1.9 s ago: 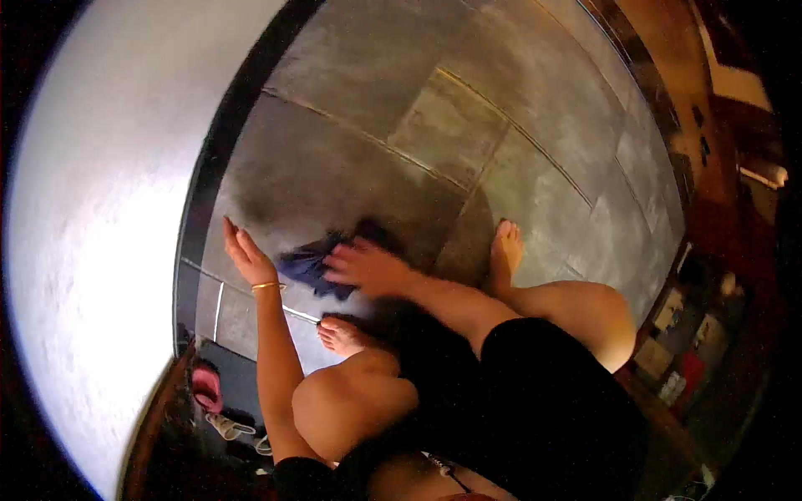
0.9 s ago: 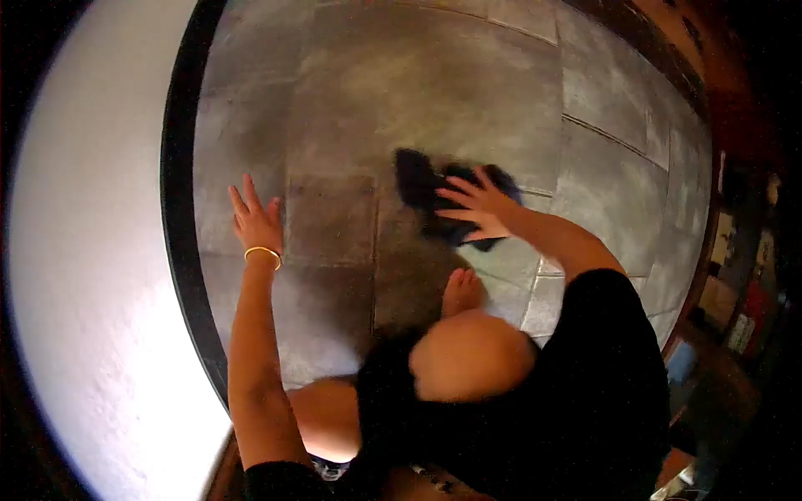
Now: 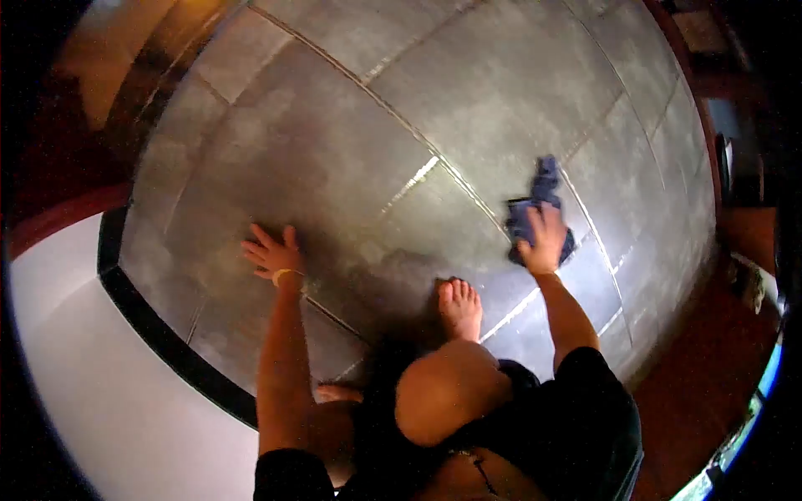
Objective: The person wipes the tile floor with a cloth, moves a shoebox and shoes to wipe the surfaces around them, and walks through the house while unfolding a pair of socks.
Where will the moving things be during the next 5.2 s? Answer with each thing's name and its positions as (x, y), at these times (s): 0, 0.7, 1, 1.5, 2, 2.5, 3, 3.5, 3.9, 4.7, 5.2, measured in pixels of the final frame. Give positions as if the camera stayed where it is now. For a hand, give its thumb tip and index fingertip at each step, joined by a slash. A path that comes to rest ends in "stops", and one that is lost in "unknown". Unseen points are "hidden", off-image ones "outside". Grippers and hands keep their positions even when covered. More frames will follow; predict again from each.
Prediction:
dark blue cloth: (539, 219) (323, 246) (364, 51) (227, 182) (303, 271) (396, 130) (385, 325) (252, 259) (296, 395) (274, 326) (205, 267)
left hand: (288, 227)/(251, 226) (249, 282)/(222, 295) (263, 275)/(232, 292) unknown
right hand: (518, 239)/(530, 208) (345, 280)/(308, 272) (328, 59)/(341, 32) (246, 205)/(222, 195) (310, 305)/(288, 297) (365, 133)/(368, 104) (404, 345)/(389, 361) (263, 279)/(233, 272) (315, 409)/(312, 416) (301, 326)/(297, 354) (229, 293)/(207, 293)

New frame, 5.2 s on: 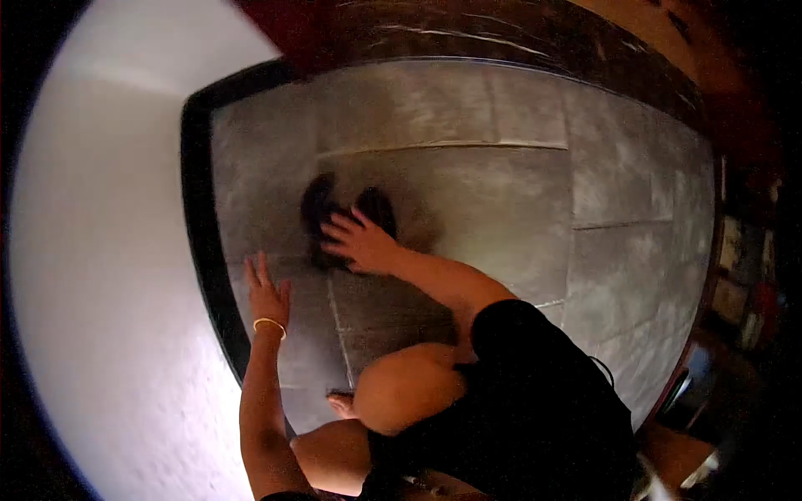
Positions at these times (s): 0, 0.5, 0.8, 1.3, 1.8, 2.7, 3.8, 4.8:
dark blue cloth: (346, 223) (597, 193) (454, 88) (472, 79) (512, 186) (348, 313) (232, 160) (213, 234)
left hand: (286, 281)/(261, 252) (410, 201)/(358, 162) (408, 202)/(359, 165) (334, 261)/(304, 230) (321, 256)/(282, 249) (282, 288)/(256, 277) (283, 248)/(242, 264) (295, 257)/(255, 268)
right hand: (350, 267)/(326, 248) (586, 172)/(604, 174) (414, 86)/(425, 68) (458, 91)/(457, 69) (482, 184)/(503, 165) (366, 342)/(341, 346) (229, 187)/(215, 178) (194, 216)/(212, 210)

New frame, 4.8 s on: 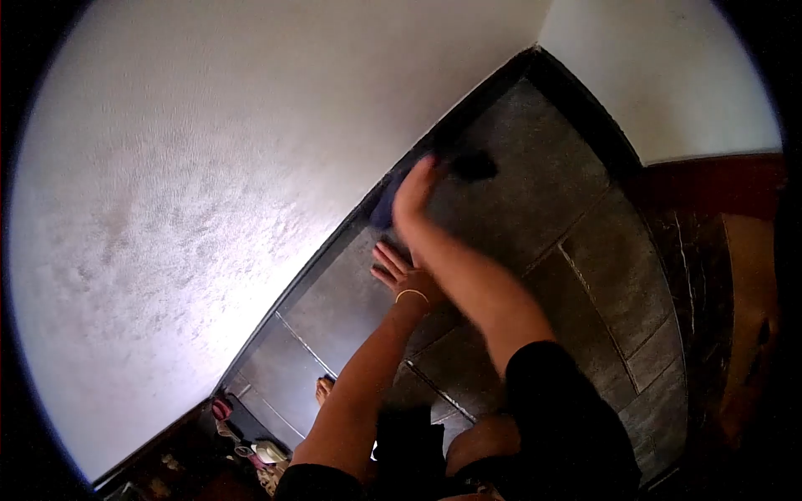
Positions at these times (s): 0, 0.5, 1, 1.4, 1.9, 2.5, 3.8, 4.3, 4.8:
dark blue cloth: (420, 185) (550, 67) (592, 158) (503, 167) (434, 218) (463, 132) (377, 270) (312, 314) (311, 365)
right hand: (428, 151)/(437, 158) (551, 91)/(538, 67) (591, 173)/(581, 153) (476, 173)/(471, 146) (391, 219)/(407, 200) (468, 96)/(491, 97) (372, 258)/(375, 240) (311, 332)/(311, 324) (334, 379)/(328, 375)

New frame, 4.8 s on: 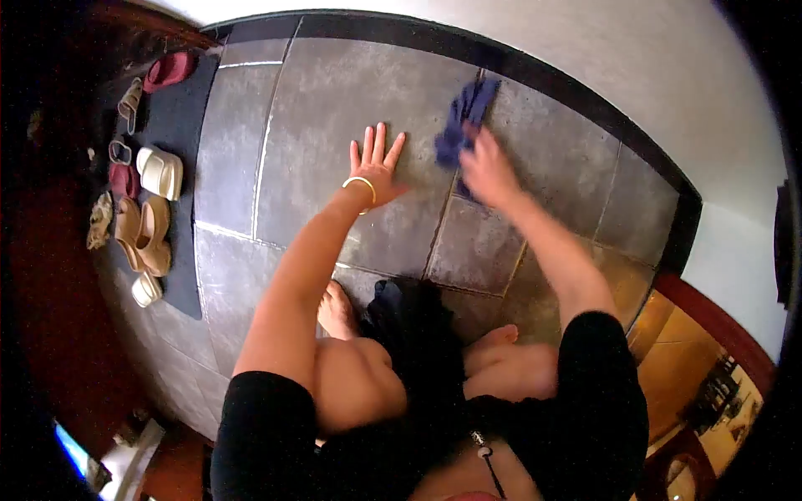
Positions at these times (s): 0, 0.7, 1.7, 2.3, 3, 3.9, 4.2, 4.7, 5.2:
dark blue cloth: (465, 129) (442, 86) (461, 191) (422, 192) hidden hidden hidden hidden hidden
left hand: (404, 187)/(400, 134) (295, 215)/(246, 200) (344, 159)/(336, 142) (396, 146)/(437, 135) unknown
right hand: (467, 166)/(466, 155) (414, 94)/(417, 68) (476, 170)/(467, 161) (435, 138)/(418, 125) unknown

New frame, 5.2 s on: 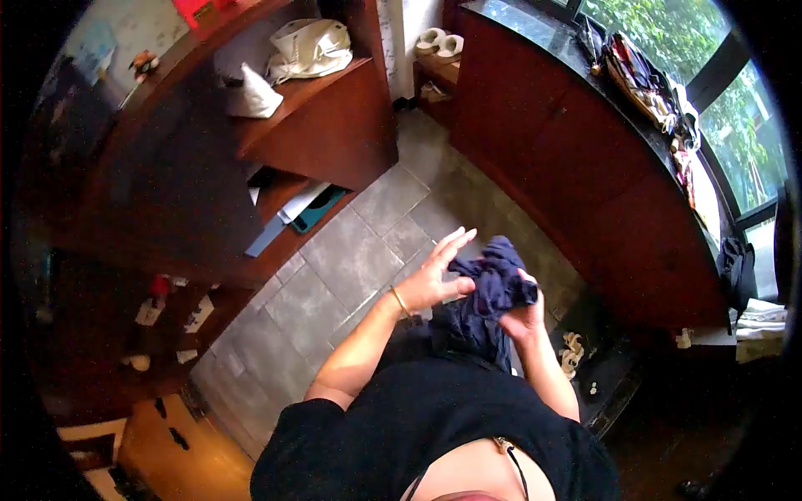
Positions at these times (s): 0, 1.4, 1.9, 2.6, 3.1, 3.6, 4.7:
dark blue cloth: (496, 278) (520, 19) outside (442, 28) (447, 56) (454, 38) (450, 53)
pair of beige fur-lined slippers: (440, 44) (440, 44) (440, 44) hidden hidden (403, 33) (513, 8)
left hand: (472, 288)/(472, 234) (448, 54)/(450, 58) (451, 53)/(452, 55) (434, 63)/(430, 60) (441, 53)/(436, 53) (406, 35)/(412, 38) outside
right hand: (524, 270)/(496, 260) (509, 27)/(516, 14) outside (446, 23)/(444, 30) (451, 52)/(445, 57) (458, 32)/(450, 39) (454, 46)/(448, 57)

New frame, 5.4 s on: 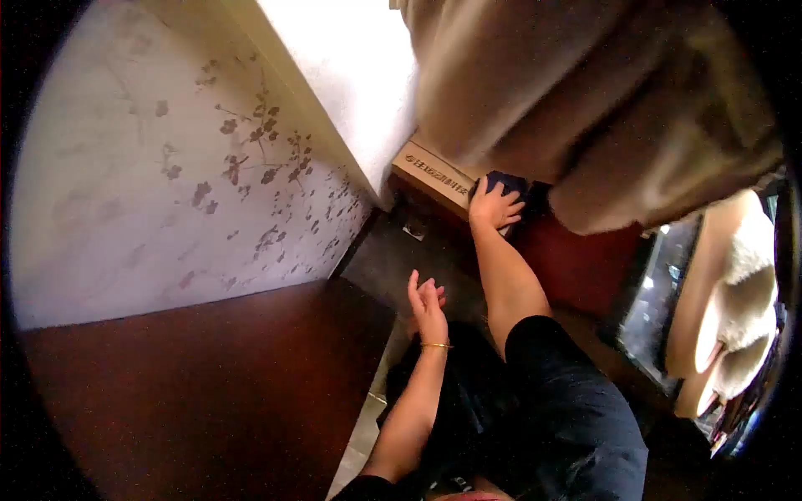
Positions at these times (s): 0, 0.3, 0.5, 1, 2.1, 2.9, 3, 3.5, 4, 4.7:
dark blue cloth: (504, 195) (415, 142) (476, 130) (501, 190) (437, 142) (481, 206) (481, 206) (473, 231) (444, 215) (472, 204)
brown ERKE cardboard shoebox: (449, 175) (449, 175) (449, 175) (451, 193) (411, 295) (410, 292) (410, 291) (400, 287) (419, 310) (432, 313)
left hand: (427, 283)/(414, 270) (429, 255)/(416, 245) (441, 231)/(426, 223) (454, 233)/(432, 227) (415, 363)/(415, 350) (413, 362)/(414, 348) (414, 360)/(413, 346) (410, 342)/(397, 333) (423, 354)/(403, 337) (437, 368)/(428, 352)
right hand: (478, 177)/(493, 182) (411, 162)/(414, 143) (470, 144)/(474, 129) (481, 165)/(490, 171) (431, 150)/(429, 133) (484, 192)/(492, 185) (484, 188)/(497, 180) (475, 216)/(494, 213) (445, 217)/(441, 197) (460, 175)/(464, 158)

